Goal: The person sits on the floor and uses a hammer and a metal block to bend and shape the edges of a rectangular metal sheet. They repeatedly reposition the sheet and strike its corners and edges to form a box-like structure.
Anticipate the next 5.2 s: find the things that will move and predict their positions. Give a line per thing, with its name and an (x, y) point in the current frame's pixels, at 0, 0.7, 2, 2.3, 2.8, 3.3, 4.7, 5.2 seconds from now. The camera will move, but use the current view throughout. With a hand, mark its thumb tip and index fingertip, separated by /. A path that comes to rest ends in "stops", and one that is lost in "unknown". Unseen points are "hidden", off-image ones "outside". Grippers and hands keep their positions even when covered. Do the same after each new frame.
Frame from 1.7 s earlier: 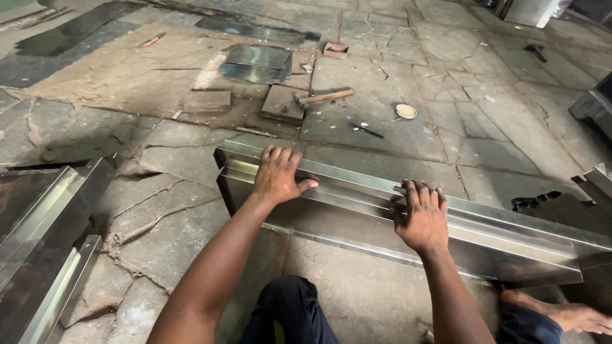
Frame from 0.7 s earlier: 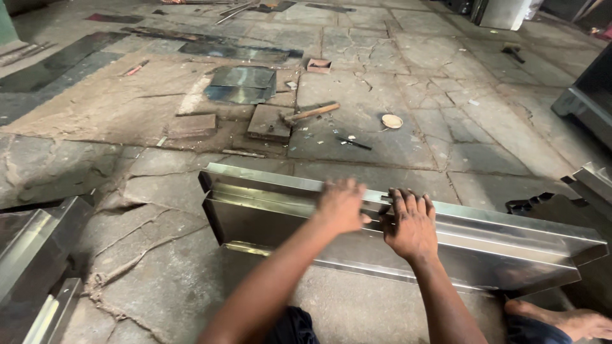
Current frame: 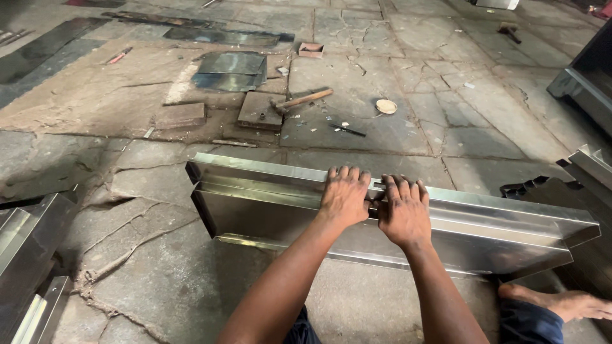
folded steel panel with slot: (381, 212) (377, 213) (357, 213) (357, 216) (364, 217) (368, 221) outside outside
left hand: (364, 203)/(361, 180) (364, 205)/(360, 181) (357, 200)/(349, 171) (357, 200)/(348, 172) (359, 202)/(352, 170) (356, 212)/(346, 192) outside unknown
right hand: (377, 204)/(385, 174) (377, 207)/(385, 176) (391, 207)/(396, 170) (392, 203)/(397, 170) (395, 206)/(402, 172) (398, 218)/(400, 185) outside outside

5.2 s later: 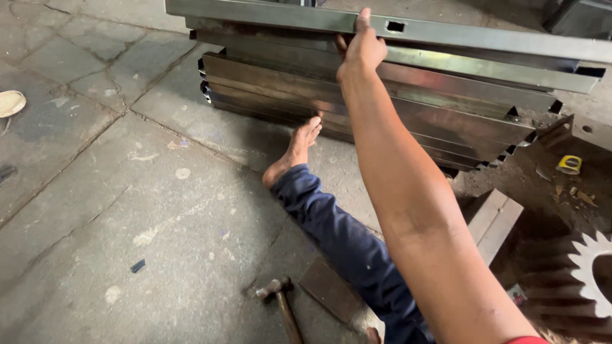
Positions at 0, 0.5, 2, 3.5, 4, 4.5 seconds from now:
folded steel panel with slot: (392, 32) (352, 38) hidden hidden hidden hidden
rectangular metal sheet with bent edges: hidden hidden hidden outside (50, 323) (56, 342)
ball-peen hammer with wooden handle: (286, 313) (286, 313) hidden (300, 232) (244, 240) (238, 234)
right hand: (369, 10)/(365, 24) (299, 56)/(311, 81) (286, 294)/(284, 288) (266, 257)/(262, 232) (208, 265)/(177, 244) (193, 260)/(161, 239)

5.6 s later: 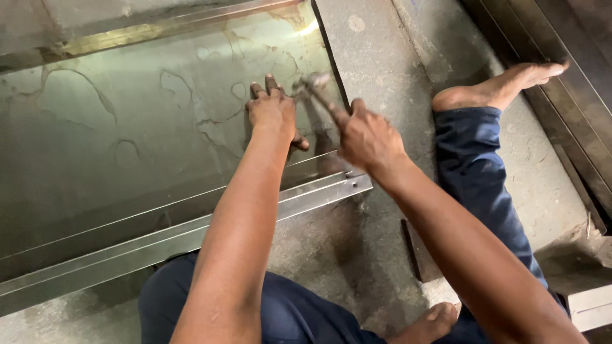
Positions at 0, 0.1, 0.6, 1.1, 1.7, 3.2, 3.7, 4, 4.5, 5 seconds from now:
rectangular metal sheet with bent edges: (158, 143) (158, 143) (159, 153) (158, 156) (156, 153) (174, 134) (171, 134) (173, 137) (172, 129) (194, 131)
ball-peen hammer with wooden handle: (337, 113) (337, 102) (321, 88) (311, 62) (314, 37) (335, 105) (358, 129) (368, 151) (428, 160) (445, 176)
left hand: (302, 151)/(280, 89) (304, 151)/(280, 87) (306, 151)/(285, 95) (306, 154)/(284, 91) (307, 153)/(283, 87) (306, 148)/(271, 78) (305, 149)/(270, 78) (304, 150)/(270, 80) (303, 147)/(272, 80) (329, 188)/(292, 171)
right hand: (349, 136)/(332, 99) (348, 127)/(332, 96) (336, 113)/(325, 83) (326, 88)/(316, 58) (321, 68)/(313, 37) (338, 121)/(334, 102) (356, 153)/(352, 135) (373, 179)/(366, 142) (426, 182)/(431, 156) (430, 194)/(443, 169)

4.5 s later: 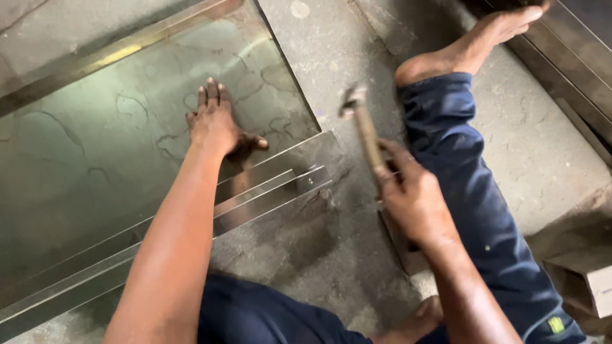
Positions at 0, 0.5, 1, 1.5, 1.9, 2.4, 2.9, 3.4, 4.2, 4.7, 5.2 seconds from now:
rectangular metal sheet with bent edges: (124, 158) (121, 162) (98, 202) (79, 213) (90, 205) (97, 203) (97, 203) (97, 203) (130, 174) (121, 182) (141, 176)
ball-peen hammer with wooden handle: (371, 148) (399, 161) (411, 191) stops
rectangular metal block: (404, 248) (404, 248) (404, 248) (419, 247) (395, 250) (373, 292) (262, 233) (246, 208) (257, 208) (267, 208) (280, 216)
left hand: (263, 149)/(216, 85) (278, 193)/(241, 180) (257, 235)/(224, 235) (232, 242)/(213, 236) (207, 236)/(195, 239) (351, 301)/(340, 218) (249, 187)/(269, 168) (218, 194)/(235, 173) (233, 198)/(208, 202) (257, 202)/(228, 201) (272, 201)/(236, 206)
right hand: (377, 172)/(380, 141) (394, 181)/(400, 152) (387, 249)/(419, 216) (378, 240)/(416, 208) (370, 246)/(402, 215) (358, 291)/(381, 213) (271, 241)/(264, 173) (288, 186)/(296, 152) (306, 203)/(294, 191) (300, 204)/(293, 195) (301, 206)/(295, 195)

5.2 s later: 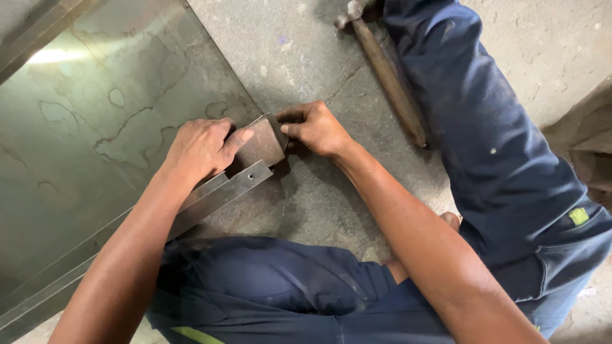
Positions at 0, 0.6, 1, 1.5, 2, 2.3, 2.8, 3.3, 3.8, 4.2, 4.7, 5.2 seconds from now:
rectangular metal sheet with bent edges: (105, 139) (111, 135) (109, 140) (108, 146) (98, 152) stops
ball-peen hammer with wooden handle: (384, 73) (384, 73) (384, 73) (384, 73) (384, 73) (384, 73) (368, 120) (351, 152) (338, 164) (328, 200) (326, 189) (334, 172)
left hand: (248, 132)/(219, 146) (246, 136)/(219, 136) (246, 136)/(221, 137) stops
right hand: (283, 129)/(276, 120) (285, 128)/(278, 122) (283, 129)/(276, 123) (282, 131)/(275, 125) (263, 151)/(277, 132) (314, 100)/(319, 78) (361, 126)/(371, 97) (339, 145)/(339, 129) (329, 154)/(329, 138) (322, 183)/(324, 160) (315, 184)/(315, 169) (322, 170)/(323, 150)

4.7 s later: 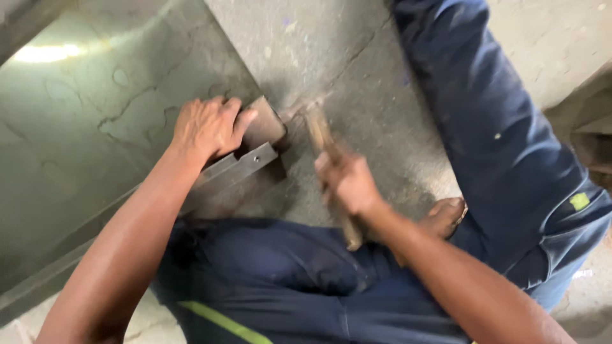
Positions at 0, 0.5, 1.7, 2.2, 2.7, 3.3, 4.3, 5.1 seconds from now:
rectangular metal sheet with bent edges: (100, 124) (100, 124) (100, 124) (100, 124) (100, 124) (100, 124) (84, 169) (95, 150)
ball-peen hammer with wooden handle: (329, 167) (337, 150) (332, 181) (326, 183) (360, 150) (266, 174) (295, 164) (319, 154)
rectangular metal block: (260, 124) (261, 121) hidden (234, 137) (206, 136) (341, 218) (317, 207) (317, 207)
right hand: (318, 163)/(318, 149) (326, 150)/(327, 130) (323, 172)/(331, 148) (318, 164)/(322, 139) (359, 135)/(356, 114) (306, 180)/(257, 154) (286, 146)/(283, 123) (311, 142)/(311, 118)

